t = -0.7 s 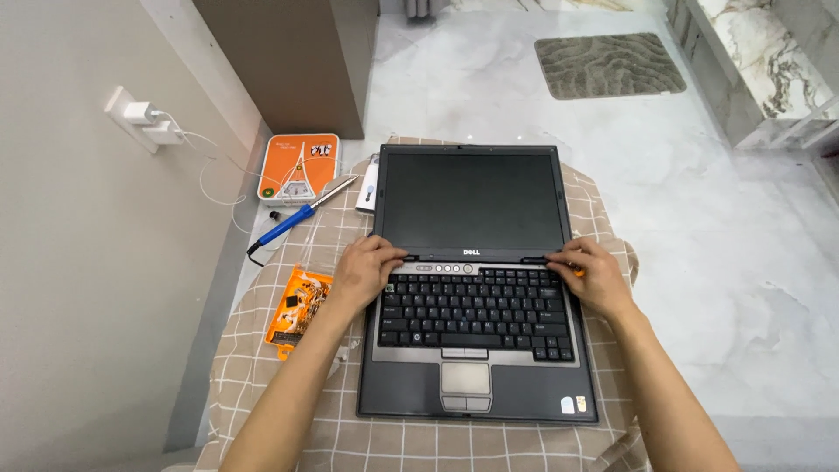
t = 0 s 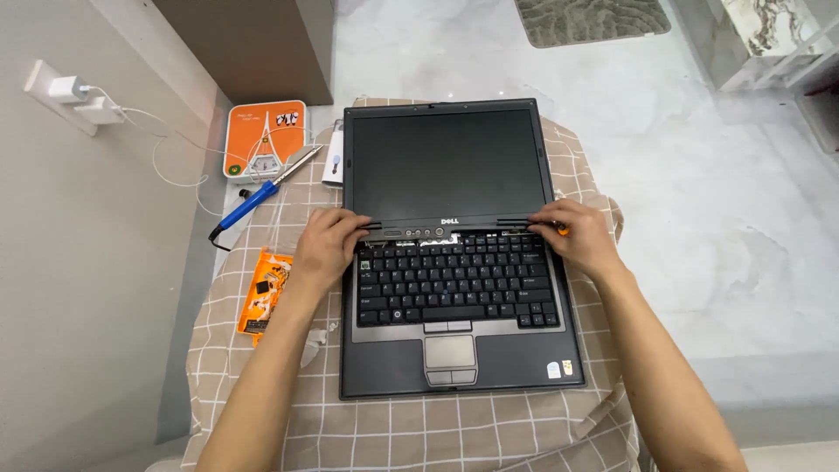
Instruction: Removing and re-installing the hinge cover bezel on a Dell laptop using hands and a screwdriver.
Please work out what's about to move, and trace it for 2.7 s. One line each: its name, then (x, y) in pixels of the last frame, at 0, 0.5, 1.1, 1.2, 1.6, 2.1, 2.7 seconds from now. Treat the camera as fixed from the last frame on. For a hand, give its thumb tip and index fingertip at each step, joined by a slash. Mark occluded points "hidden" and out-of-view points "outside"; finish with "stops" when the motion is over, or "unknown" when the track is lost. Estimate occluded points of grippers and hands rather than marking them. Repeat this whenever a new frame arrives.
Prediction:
small orange screwdriver: (561, 229) (560, 233) (551, 225) (552, 224) (506, 249) (440, 286) (398, 256)
right hand: (534, 227)/(531, 218) (534, 228)/(532, 220) (521, 232)/(528, 220) (522, 232)/(529, 220) (488, 257)/(478, 239) (426, 287)/(437, 244) (408, 246)/(391, 234)

